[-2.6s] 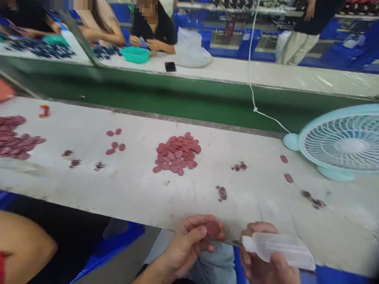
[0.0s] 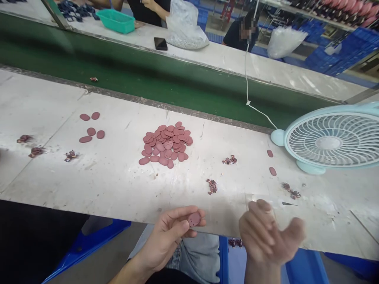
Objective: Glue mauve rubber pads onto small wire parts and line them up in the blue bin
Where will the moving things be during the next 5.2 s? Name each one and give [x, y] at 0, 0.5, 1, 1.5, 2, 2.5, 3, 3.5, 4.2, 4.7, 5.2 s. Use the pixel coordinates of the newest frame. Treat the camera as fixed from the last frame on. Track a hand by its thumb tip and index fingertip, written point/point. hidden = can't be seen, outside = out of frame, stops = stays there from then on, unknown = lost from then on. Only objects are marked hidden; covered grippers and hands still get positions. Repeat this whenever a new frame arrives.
mauve oval rubber pad: [194, 219] [189, 218] [188, 211] [183, 210] [177, 206] [184, 212] [192, 216] [207, 234] [211, 241] [213, 242] [214, 238]
small mauve wire part: hidden hidden hidden hidden hidden [237, 199] [248, 231] [222, 243] [219, 243] [219, 243] [219, 239]
left hand: [190, 220]/[197, 209] [185, 218]/[192, 208] [185, 211]/[189, 201] [180, 209]/[183, 199] [174, 206]/[178, 197] [182, 212]/[185, 202] [189, 216]/[194, 207] [205, 240]/[210, 225] [208, 245]/[210, 232] [212, 246]/[212, 249] [212, 241]/[213, 248]
right hand: [259, 208]/[262, 203] [213, 184]/[212, 184] [227, 187]/[224, 185] [209, 171]/[217, 159] [224, 205]/[218, 192] [239, 203]/[239, 198] [247, 235]/[248, 228] [220, 247]/[219, 238] [219, 248]/[214, 235] [220, 249]/[214, 235] [220, 245]/[217, 234]

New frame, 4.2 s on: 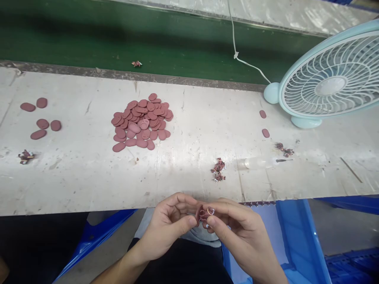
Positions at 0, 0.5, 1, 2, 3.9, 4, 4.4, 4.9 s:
mauve oval rubber pad: [199, 214] [200, 215] [201, 211] [261, 213] hidden hidden hidden hidden
small mauve wire part: [207, 215] [207, 215] [207, 211] [267, 221] hidden hidden hidden hidden
small mauve wire part: [137, 64] [137, 64] [137, 64] [137, 64] [137, 64] [137, 64] [187, 61] [226, 59]
left hand: [196, 219]/[197, 206] [200, 219]/[200, 222] [200, 214]/[201, 220] [171, 173]/[174, 148] unknown
right hand: [207, 220]/[200, 209] [208, 221]/[200, 208] [208, 217]/[203, 207] [270, 219]/[264, 210] [273, 227]/[264, 220] [259, 210]/[251, 203] [212, 63]/[220, 56] [216, 74]/[222, 71]

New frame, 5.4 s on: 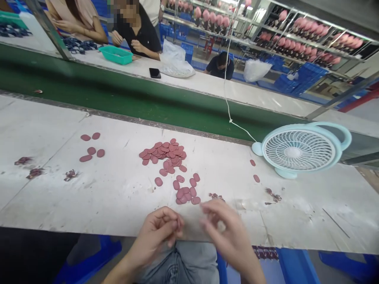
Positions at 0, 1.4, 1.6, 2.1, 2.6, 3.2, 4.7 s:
clear glue bottle: [246, 204] [254, 203] [259, 218] [251, 257] [243, 255] [242, 253] [254, 207]
mauve oval rubber pad: [179, 225] [190, 235] [195, 235] [204, 241] [201, 240] [201, 239] [189, 234]
left hand: [178, 220]/[175, 223] [188, 241]/[189, 222] [191, 239]/[193, 225] [201, 244]/[203, 232] [201, 246]/[202, 233] [200, 244]/[202, 231] [188, 236]/[188, 228]
right hand: [203, 214]/[199, 202] [264, 203]/[258, 195] [268, 212]/[254, 206] [236, 248]/[232, 232] [227, 244]/[225, 231] [233, 250]/[230, 231] [222, 223]/[219, 216]

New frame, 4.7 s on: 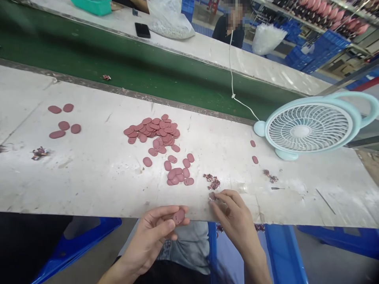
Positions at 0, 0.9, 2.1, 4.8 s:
mauve oval rubber pad: [179, 216] [187, 218] [191, 219] [226, 242]
small mauve wire part: [213, 196] [201, 229] [197, 218] [229, 243]
left hand: [177, 218]/[178, 209] [184, 222]/[185, 212] [188, 223]/[188, 227] [170, 201]/[170, 191]
right hand: [216, 204]/[214, 196] [202, 231]/[199, 224] [197, 223]/[196, 216] [233, 244]/[230, 240]

